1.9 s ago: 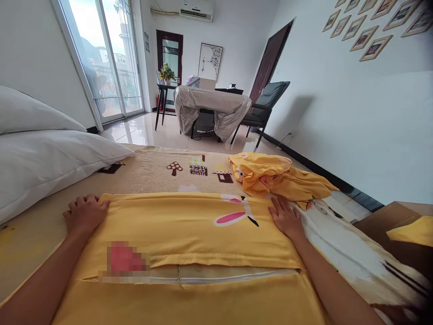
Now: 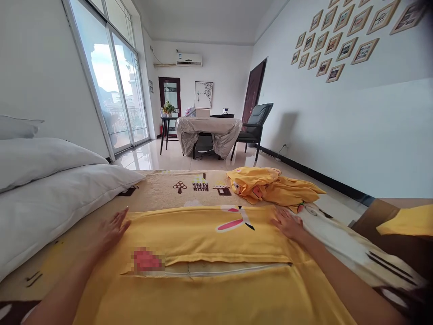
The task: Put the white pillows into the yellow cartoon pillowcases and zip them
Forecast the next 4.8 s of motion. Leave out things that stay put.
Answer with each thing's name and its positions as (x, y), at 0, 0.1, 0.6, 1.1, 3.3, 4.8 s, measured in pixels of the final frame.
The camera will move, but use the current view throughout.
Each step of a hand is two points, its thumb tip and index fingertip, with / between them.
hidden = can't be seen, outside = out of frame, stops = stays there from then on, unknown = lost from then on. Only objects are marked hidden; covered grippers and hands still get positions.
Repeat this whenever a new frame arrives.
yellow cartoon pillowcase: (203, 275) (202, 275) (201, 280) (204, 288) (203, 296) (207, 285)
right hand: (269, 219)/(268, 210) (253, 219)/(251, 210) (232, 231)/(230, 221) (268, 239)/(262, 232) outside/(300, 316) (205, 314)/(194, 304)

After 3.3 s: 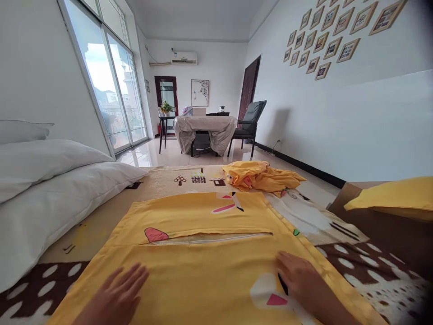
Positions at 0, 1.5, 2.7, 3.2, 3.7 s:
yellow cartoon pillowcase: (203, 257) (206, 248) (210, 246) (212, 246) (214, 243)
right hand: (278, 271)/(274, 265) (205, 263)/(196, 258) (202, 276)/(202, 279) (199, 279)/(199, 279) (197, 279)/(194, 276)

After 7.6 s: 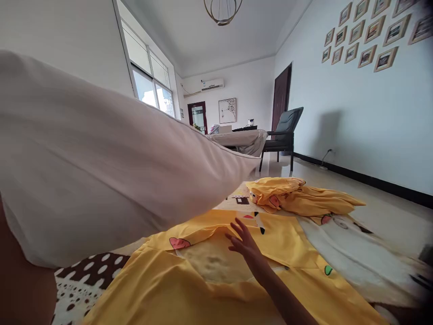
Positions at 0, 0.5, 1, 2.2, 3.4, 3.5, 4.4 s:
white pillow: hidden hidden (316, 238) (316, 235) (311, 228) (303, 234) (302, 221)

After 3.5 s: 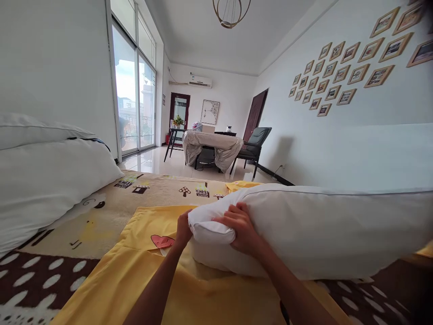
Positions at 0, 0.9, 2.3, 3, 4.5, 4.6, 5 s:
white pillow: (308, 233) (292, 221) (293, 222) (288, 214) (267, 231) stops
right hand: (225, 226)/(213, 221) (232, 222)/(222, 213) (221, 256)/(201, 245) (213, 256)/(201, 245) (221, 227)/(215, 225) unknown

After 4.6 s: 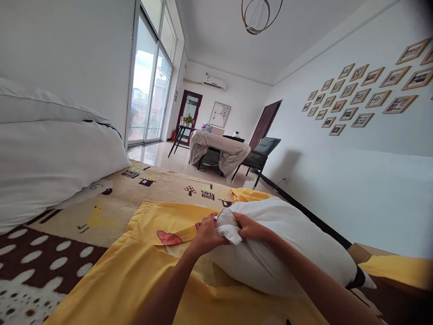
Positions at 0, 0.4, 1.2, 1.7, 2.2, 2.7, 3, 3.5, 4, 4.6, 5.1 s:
left hand: (231, 241)/(220, 216) (234, 247)/(231, 216) (224, 235)/(221, 230) (214, 227)/(215, 223) (207, 211)/(210, 209) (220, 220)/(219, 225) (225, 221)/(220, 227) (216, 213)/(213, 219) (231, 220)/(231, 226) (224, 220)/(225, 227) (218, 215)/(216, 222)

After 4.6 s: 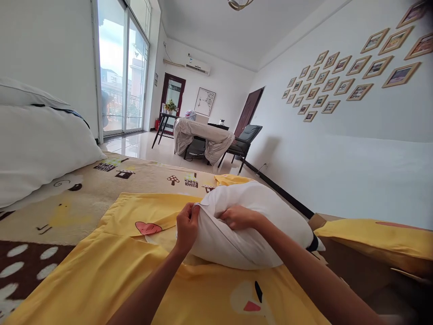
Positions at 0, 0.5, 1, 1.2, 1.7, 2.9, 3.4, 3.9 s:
yellow cartoon pillowcase: (191, 274) (191, 274) (191, 274) (191, 274) (191, 274) (184, 270) (182, 264) (171, 268)
white pillow: (256, 224) (253, 223) (256, 221) (255, 219) (264, 223) (263, 217) (319, 198) (257, 233)
left hand: (198, 205)/(200, 211) (192, 201)/(192, 207) (191, 202)/(192, 210) (201, 206)/(203, 212) (202, 208)/(203, 199) (185, 204)/(179, 212) (212, 294)/(210, 272) (176, 276)/(178, 285)
right hand: (228, 224)/(220, 222) (226, 218)/(220, 220) (206, 238)/(197, 199) (205, 230)/(199, 200) (217, 215)/(221, 221) (239, 193)/(240, 195) (319, 154)/(324, 158) (199, 209)/(201, 213)

